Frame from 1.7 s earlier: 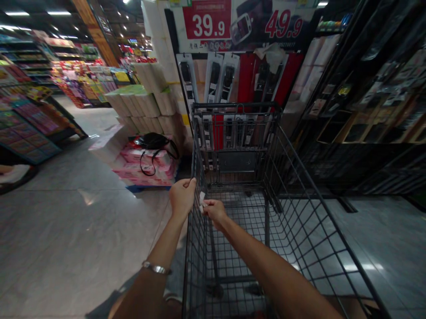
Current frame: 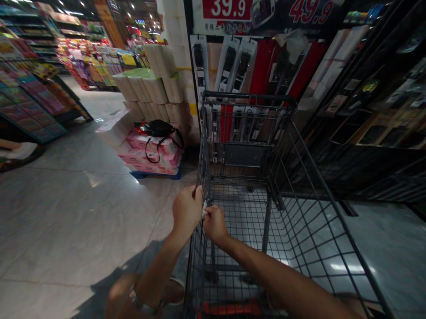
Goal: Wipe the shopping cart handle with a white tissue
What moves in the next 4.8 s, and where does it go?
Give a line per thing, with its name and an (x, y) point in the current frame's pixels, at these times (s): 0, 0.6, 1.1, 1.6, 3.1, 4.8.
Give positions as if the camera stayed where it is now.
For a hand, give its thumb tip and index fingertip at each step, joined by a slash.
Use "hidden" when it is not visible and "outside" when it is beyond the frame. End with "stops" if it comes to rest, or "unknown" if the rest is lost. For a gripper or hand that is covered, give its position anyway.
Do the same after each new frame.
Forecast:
white tissue: (204, 210) (210, 225) (208, 223) (205, 220) (210, 236) (210, 221)
left hand: (199, 187)/(200, 199) (202, 186)/(204, 199) (203, 185)/(205, 199) (200, 223)/(203, 221) (204, 234)/(208, 236) (201, 235)/(204, 228)
right hand: (208, 216)/(199, 215) (210, 226)/(210, 225) unknown

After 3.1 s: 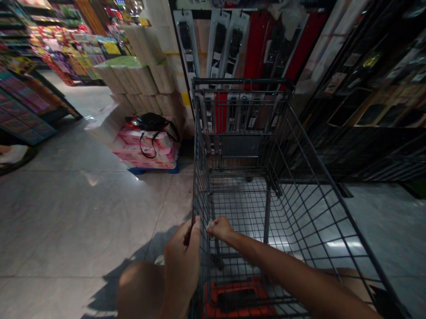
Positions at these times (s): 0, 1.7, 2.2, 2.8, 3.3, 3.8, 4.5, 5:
white tissue: (210, 225) (209, 211) (212, 222) (212, 233) (211, 231) (212, 234) (206, 220) (200, 184)
left hand: (201, 223)/(206, 225) (199, 224)/(202, 218) (199, 224)/(203, 220) (201, 221)/(207, 220) (200, 222)/(204, 220) (201, 221)/(205, 219) (198, 221)/(199, 219) (199, 197)/(199, 195)
right hand: (209, 234)/(210, 232) (209, 219)/(207, 217) (213, 228)/(211, 230) (210, 234)/(212, 229) (208, 237)/(213, 231) (208, 238)/(212, 235) (205, 223)/(208, 219) (203, 191)/(197, 190)

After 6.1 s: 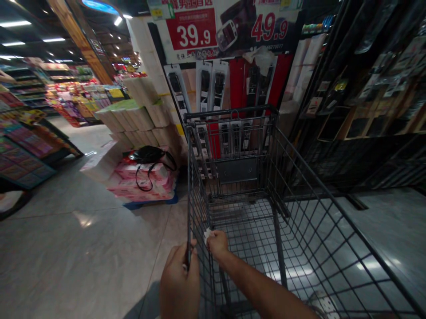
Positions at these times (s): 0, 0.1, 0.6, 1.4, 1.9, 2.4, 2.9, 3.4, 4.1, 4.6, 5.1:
white tissue: (205, 229) (205, 230) (198, 207) (202, 223) (214, 233) (210, 226) (205, 217) (197, 204) (207, 229) (218, 225) (212, 229)
left hand: (196, 247)/(199, 245) (196, 247)/(199, 246) (197, 248)/(200, 246) (197, 250)/(200, 252) (198, 264)/(199, 255) (197, 253)/(197, 245) (198, 249)/(198, 242) (199, 247)/(200, 241) stops

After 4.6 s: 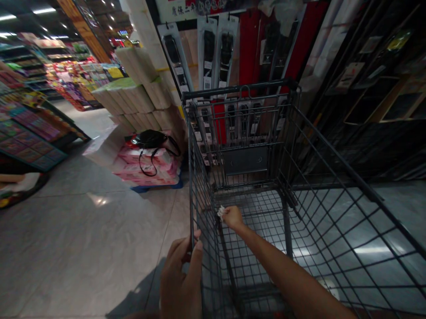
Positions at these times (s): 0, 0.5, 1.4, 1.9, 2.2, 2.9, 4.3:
white tissue: (222, 213) (216, 216) (204, 196) (203, 195) (204, 197) (216, 220) (203, 181)
left hand: (203, 241)/(203, 238) (202, 241)/(202, 234) (193, 195)/(190, 207) (192, 198)/(193, 209) (193, 199)/(193, 210) (193, 198)/(195, 210) (194, 198)/(197, 211)
right hand: (223, 217)/(220, 215) (213, 217)/(215, 220) (202, 198)/(200, 196) (204, 199)/(196, 196) (207, 203)/(201, 197) (219, 224)/(213, 224) (202, 184)/(198, 185)

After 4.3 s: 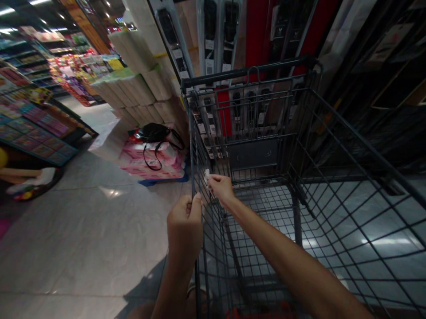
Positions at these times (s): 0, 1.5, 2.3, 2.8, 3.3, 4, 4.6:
white tissue: (207, 176) (227, 207) (227, 222) (231, 248) (237, 283) (233, 271) (232, 238)
left hand: (198, 198)/(201, 212) (199, 195)/(199, 211) (203, 194)/(207, 208) (204, 193)/(207, 208) (203, 190)/(207, 204) (202, 186)/(206, 201) (206, 189)/(210, 204)
right hand: (206, 180)/(203, 181) (232, 210)/(227, 212) (232, 225)/(226, 227) (244, 271)/(235, 275) (246, 290)/(238, 291) (237, 269)/(234, 272) (234, 242)/(232, 247)

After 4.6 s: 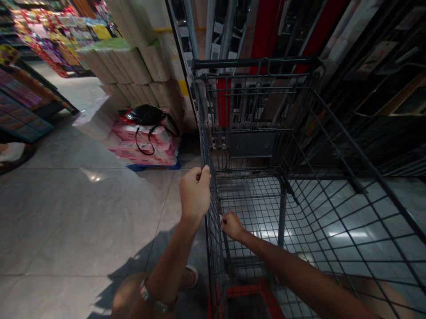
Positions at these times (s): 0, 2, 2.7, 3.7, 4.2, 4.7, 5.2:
white tissue: (222, 221) hidden hidden (222, 235) (227, 221) (227, 235) (235, 218)
left hand: (207, 168)/(210, 181) (219, 220)/(215, 195) (213, 207)/(212, 204) (208, 202)/(209, 206) (212, 199)/(211, 201) stops

